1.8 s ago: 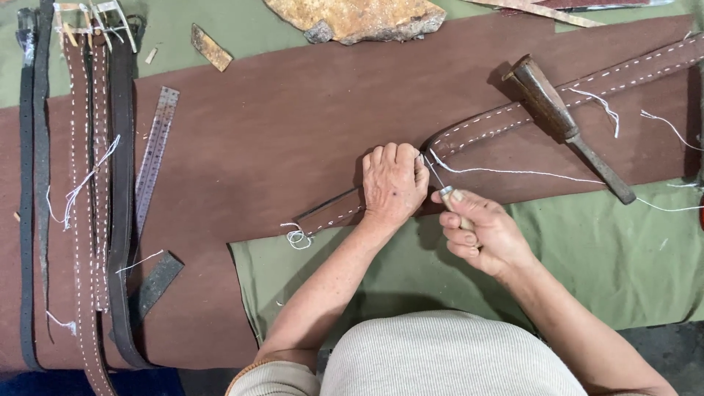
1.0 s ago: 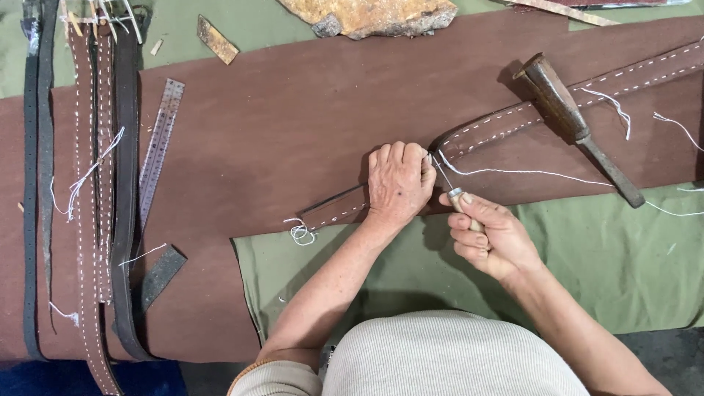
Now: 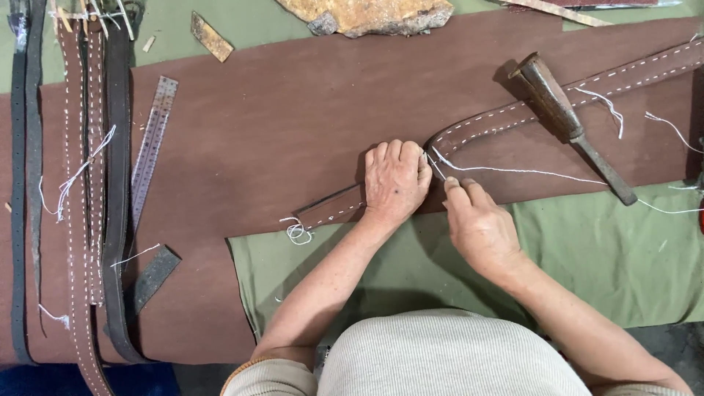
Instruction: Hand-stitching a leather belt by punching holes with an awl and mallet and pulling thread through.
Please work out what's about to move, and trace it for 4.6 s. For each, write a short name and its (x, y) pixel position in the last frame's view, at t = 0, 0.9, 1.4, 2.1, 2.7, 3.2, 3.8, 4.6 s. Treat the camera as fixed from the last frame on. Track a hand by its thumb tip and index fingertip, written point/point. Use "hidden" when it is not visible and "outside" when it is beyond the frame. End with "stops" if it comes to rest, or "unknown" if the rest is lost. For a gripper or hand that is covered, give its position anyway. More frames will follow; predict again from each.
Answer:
wooden-handled awl: (448, 184) (468, 196) (458, 186) (456, 177) (437, 155) (421, 134) (436, 139) hidden
dark wooden mallet: (561, 117) (561, 117) (561, 117) (561, 117) (561, 117) (562, 102) (615, 57) (486, 141)
brown leather belt with white stitching: (495, 120) (494, 122) (486, 125) (482, 126) (512, 111) (496, 120) (509, 117) (525, 112)
left hand: (419, 163)/(413, 161) (404, 162)/(402, 153) (405, 161)/(402, 156) (406, 163)/(403, 157) (427, 170)/(412, 154) (433, 148)/(431, 134) (444, 154)/(440, 136) (441, 156)/(417, 155)
right hand: (447, 202)/(450, 181) (469, 206)/(469, 187) (459, 195)/(459, 175) (456, 184)/(455, 168) (403, 154)/(413, 125) (539, 104)/(575, 76) (605, 114)/outside (490, 161)/(491, 98)

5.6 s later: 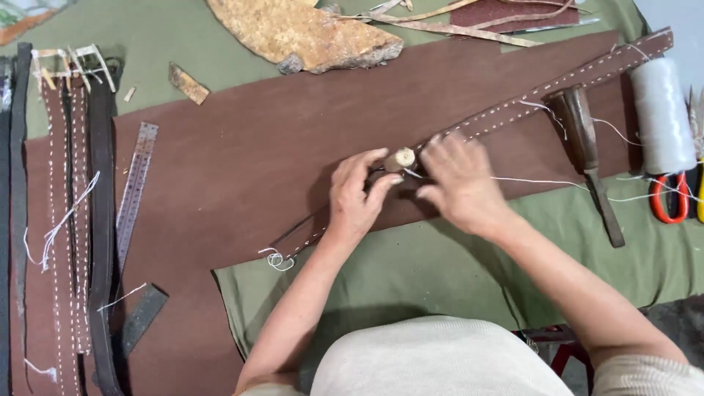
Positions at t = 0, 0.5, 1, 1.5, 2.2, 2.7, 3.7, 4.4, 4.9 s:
wooden-handled awl: (399, 161) (392, 170) (417, 202) (416, 201) (418, 198) (402, 167) (396, 165) (399, 162) (398, 169)
brown leather belt with white stitching: (475, 125) (472, 127) (459, 136) (458, 136) (452, 137) (453, 117) (445, 115) stops
left hand: (397, 178)/(381, 151) (385, 187)/(372, 170) (382, 183)/(376, 176) (381, 181)/(378, 173) (379, 179)/(376, 176) (367, 135)/(368, 129) (367, 136)/(364, 132) stops
right hand: (427, 193)/(432, 148) (403, 195)/(402, 151) (430, 202)/(412, 204) (423, 214)/(415, 195) (413, 209)/(415, 190) (408, 158)/(392, 169) (389, 175)/(401, 153) (400, 174)/(401, 151) (400, 163)/(401, 168)

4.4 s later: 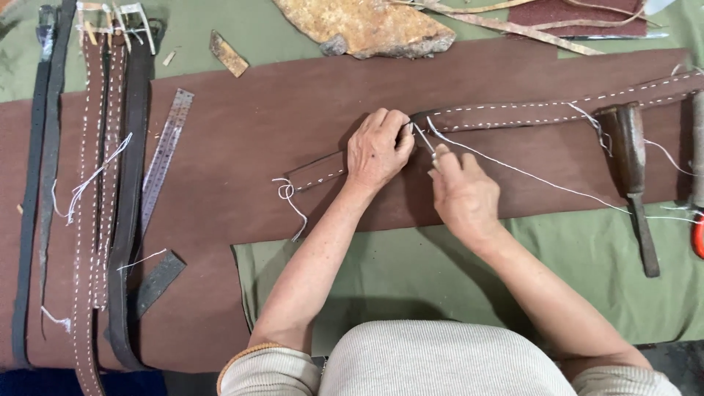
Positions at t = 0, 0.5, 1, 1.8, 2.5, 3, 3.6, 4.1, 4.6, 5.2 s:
wooden-handled awl: (436, 158) (435, 166) (439, 160) (451, 197) (432, 160) (428, 155) (426, 154) (420, 140) (407, 121) (389, 97)
brown leather belt with white stitching: (493, 117) (491, 113) (492, 110) (487, 99) (479, 103) (477, 102) (477, 102) (475, 100) (485, 94) (477, 95)
left hand: (407, 128)/(403, 124) (406, 129)/(403, 126) (405, 129)/(402, 126) (400, 123)/(398, 117) (386, 128)/(391, 122) (385, 127)/(391, 123) (386, 127)/(391, 124) (383, 126)/(390, 127) (408, 128)/(392, 105) (394, 114)/(394, 101)
right hand: (434, 172)/(440, 148) (438, 160)/(438, 166) (432, 174)/(445, 152) (455, 195)/(432, 201) (432, 163)/(429, 153) (428, 158)/(425, 148) (425, 156)/(422, 146) (423, 149)/(425, 140) (389, 86)/(397, 98) (580, 124)/(612, 125)

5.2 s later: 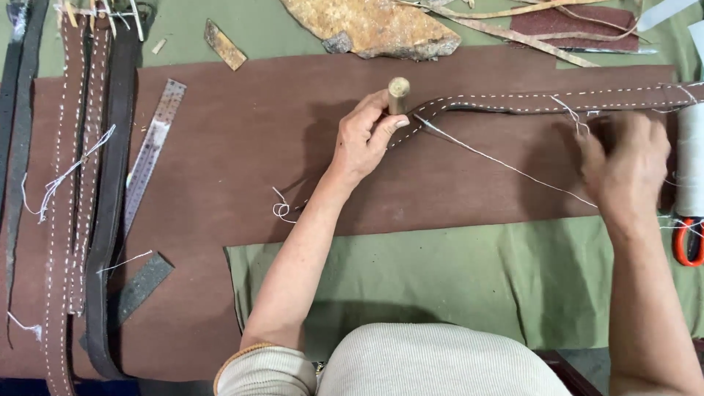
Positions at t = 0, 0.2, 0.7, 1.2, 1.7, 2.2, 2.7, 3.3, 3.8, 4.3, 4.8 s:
wooden-handled awl: (397, 100) (398, 101) (400, 102) (401, 105) (403, 95) (405, 103) (423, 166) (432, 160) (432, 176) (428, 178) (434, 171)
dark wooden mallet: (616, 136) (628, 167) (583, 101) (670, 18) (460, 146) (597, 161) (609, 176) stops
left hand: (402, 118)/(401, 105) (402, 118)/(402, 112) (403, 119)/(403, 111) (405, 121)/(408, 106) (403, 115)/(397, 98) (411, 121)/(404, 96) (389, 147)/(387, 125) (388, 138)/(384, 131) (395, 141)/(399, 133) (397, 144)/(394, 142) (399, 144)/(396, 141)
right hand: (577, 135)/(608, 137) (604, 166)/(647, 149) (564, 126)/(620, 54) (557, 50)/(525, 87) (428, 145)/(418, 99) (571, 150)/(590, 125) (424, 179)/(422, 148) (430, 178)/(433, 152) (432, 167)/(427, 175) (420, 189)/(431, 173) (433, 180)/(435, 166)

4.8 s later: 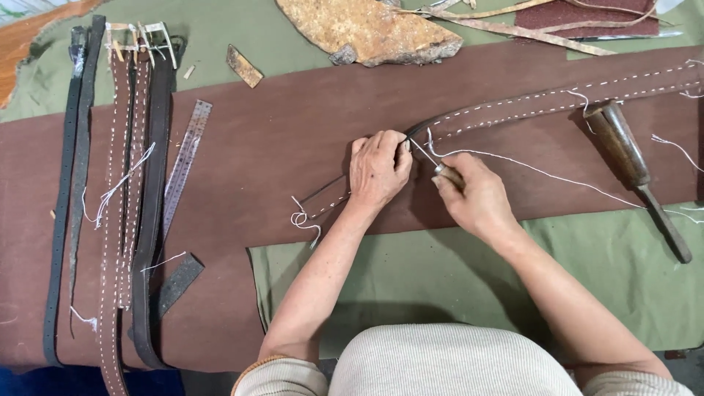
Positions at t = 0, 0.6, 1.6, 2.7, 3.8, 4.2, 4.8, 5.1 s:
wooden-handled awl: (442, 171) (438, 180) (436, 179) (442, 165) (436, 179) (437, 200) (447, 165) (439, 170)
left hand: (406, 146)/(402, 143) (406, 148)/(404, 144) (405, 147)/(402, 144) (406, 146)/(406, 139) (403, 148)/(403, 145) (401, 144)/(400, 139) (388, 142)/(390, 139) (386, 143)/(389, 144)
right hand: (441, 179)/(443, 166) (443, 172)/(438, 179) (435, 180)/(439, 175) (446, 179)/(451, 170) (441, 171)/(426, 187) (435, 202)/(438, 199) (446, 171)/(448, 162) (440, 177)/(441, 167)

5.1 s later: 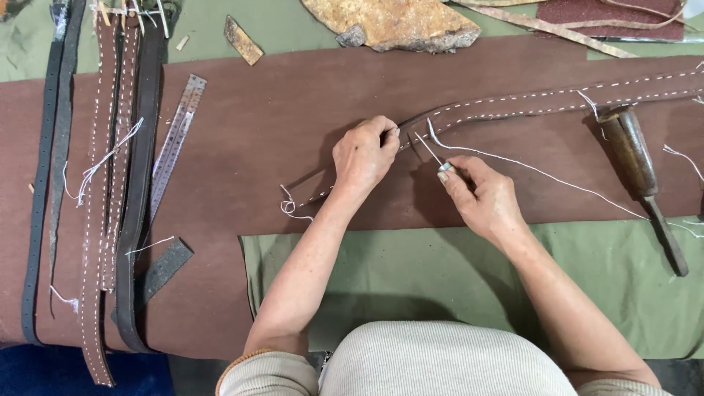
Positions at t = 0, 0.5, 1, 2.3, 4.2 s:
wooden-handled awl: (445, 168) (437, 163) (435, 162) hidden (408, 115)
dark wooden mallet: (640, 177) (640, 177) (640, 177) (640, 177) (463, 105)
brown leather belt with white stitching: (495, 108) (494, 107) (493, 107) (485, 98) (545, 93)
left hand: (392, 136)/(395, 136) (392, 135)/(395, 138) (391, 136)/(394, 140) (405, 142)/(392, 125) (414, 124)/(406, 106)
right hand: (446, 176)/(447, 165) (437, 169)/(438, 160) (437, 165)/(437, 159) (334, 97)/(354, 86) (453, 121)/(455, 53)

